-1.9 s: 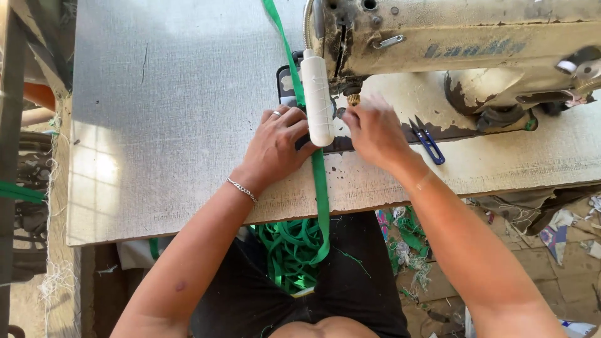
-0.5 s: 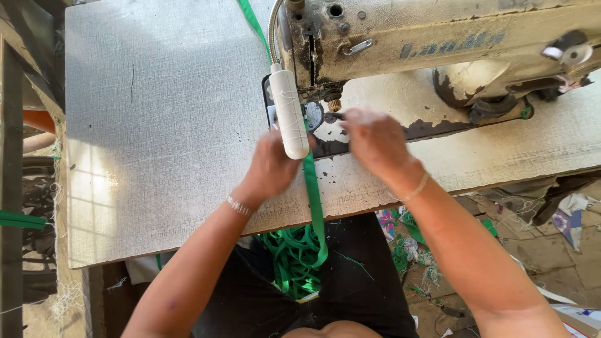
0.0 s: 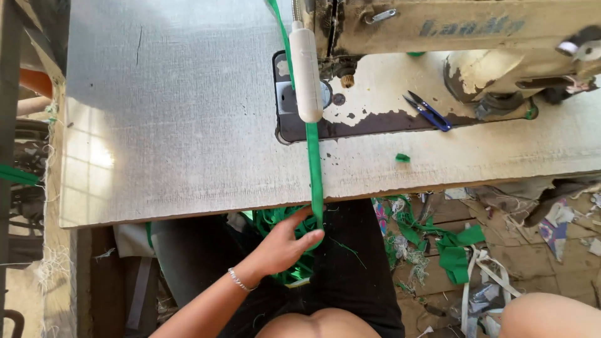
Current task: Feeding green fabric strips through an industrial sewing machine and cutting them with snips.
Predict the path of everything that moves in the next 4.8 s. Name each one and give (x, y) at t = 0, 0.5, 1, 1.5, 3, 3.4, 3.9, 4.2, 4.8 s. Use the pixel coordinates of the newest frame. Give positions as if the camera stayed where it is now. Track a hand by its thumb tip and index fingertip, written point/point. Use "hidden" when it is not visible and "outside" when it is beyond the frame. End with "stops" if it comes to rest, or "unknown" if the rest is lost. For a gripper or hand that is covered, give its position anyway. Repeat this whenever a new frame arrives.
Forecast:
left hand: (320, 231)/(319, 207) (332, 268)/(322, 274) (319, 167)/(322, 143) (319, 165)/(318, 142) (320, 165)/(318, 136) (321, 166)/(319, 136) (313, 163)/(313, 132) (318, 165)/(318, 135) (320, 166)/(317, 137)
right hand: (484, 185)/(494, 155) (365, 259)/(349, 247) (309, 218)/(304, 228) (309, 218)/(305, 228) (309, 215)/(300, 222) (311, 213)/(299, 217) (307, 203)/(298, 205) (309, 207)/(295, 214) (305, 215)/(293, 220)

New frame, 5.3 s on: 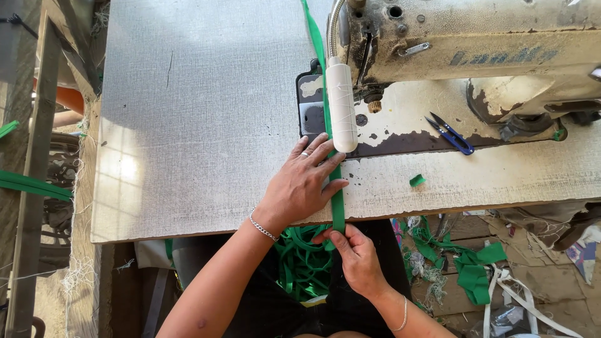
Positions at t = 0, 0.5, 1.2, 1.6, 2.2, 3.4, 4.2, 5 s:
left hand: (347, 183)/(344, 154) (346, 183)/(344, 154) (346, 180)/(343, 153) (349, 176)/(341, 138) (346, 170)/(341, 143) (350, 181)/(348, 158) (352, 181)/(345, 152) (352, 180)/(345, 152)
right hand: (332, 231)/(320, 237) (335, 231)/(322, 237) (332, 235)/(323, 238) (333, 235)/(326, 238) (336, 236)/(329, 238) (340, 234)/(331, 233) stops

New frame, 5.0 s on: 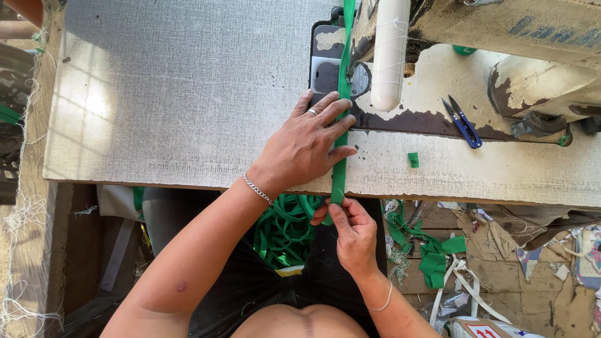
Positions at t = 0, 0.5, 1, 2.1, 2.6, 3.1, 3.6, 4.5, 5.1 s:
left hand: (356, 151)/(353, 120) (357, 151)/(354, 120) (356, 151)/(354, 119) (357, 151)/(355, 118) (357, 150)/(354, 118) (357, 148)/(354, 118) (359, 150)/(354, 108) (348, 132)/(349, 104) (355, 144)/(356, 120)
right hand: (334, 207)/(325, 203) (333, 205)/(325, 202) (334, 205)/(325, 202) (336, 204)/(327, 202) (335, 203)/(325, 201) (329, 210)/(319, 208) (320, 220)/(323, 206) (335, 210)/(324, 207) (329, 206)/(320, 205)

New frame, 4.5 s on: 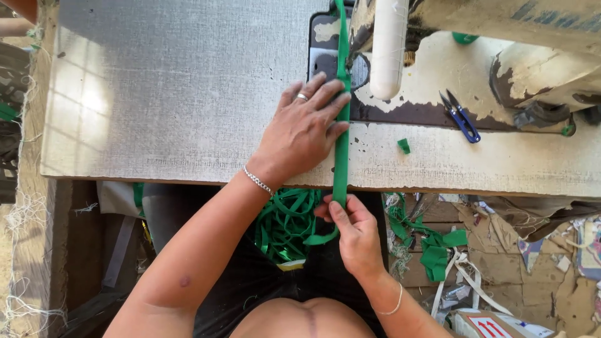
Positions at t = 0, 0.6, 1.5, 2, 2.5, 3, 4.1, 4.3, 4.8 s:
left hand: (346, 126)/(347, 97) (354, 137)/(355, 113) stops
right hand: (334, 204)/(324, 201) (329, 201)/(320, 200) (325, 201)/(312, 203) stops

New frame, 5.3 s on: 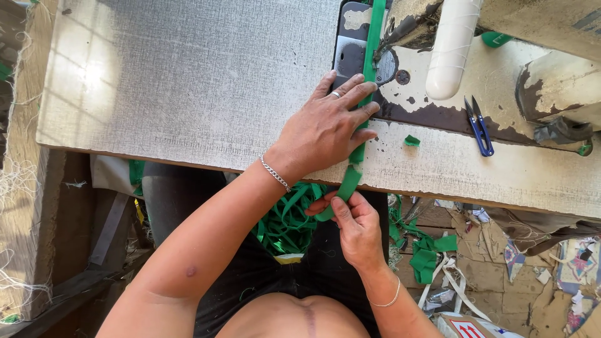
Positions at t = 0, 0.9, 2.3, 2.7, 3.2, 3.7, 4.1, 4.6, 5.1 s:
left hand: (377, 133)/(377, 104) (368, 111)/(368, 80) (374, 118)/(374, 83) (376, 120)/(376, 87) (376, 129)/(377, 102) stops

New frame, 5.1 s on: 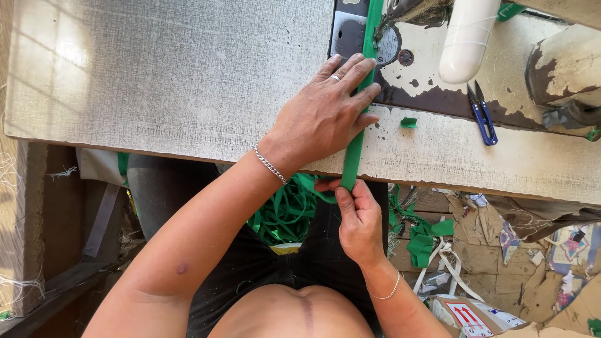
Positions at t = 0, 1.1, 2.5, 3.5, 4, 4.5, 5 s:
left hand: (378, 117)/(377, 86) (377, 117)/(376, 88) (378, 118)/(378, 87) (373, 111)/(376, 78) (376, 97)/(375, 53) (371, 95)/(378, 67) (374, 97)/(377, 67)
right hand: (340, 188)/(328, 187) (340, 188)/(328, 189) (331, 193)/(328, 189) (336, 189)/(318, 202) (338, 188)/(328, 186) stops

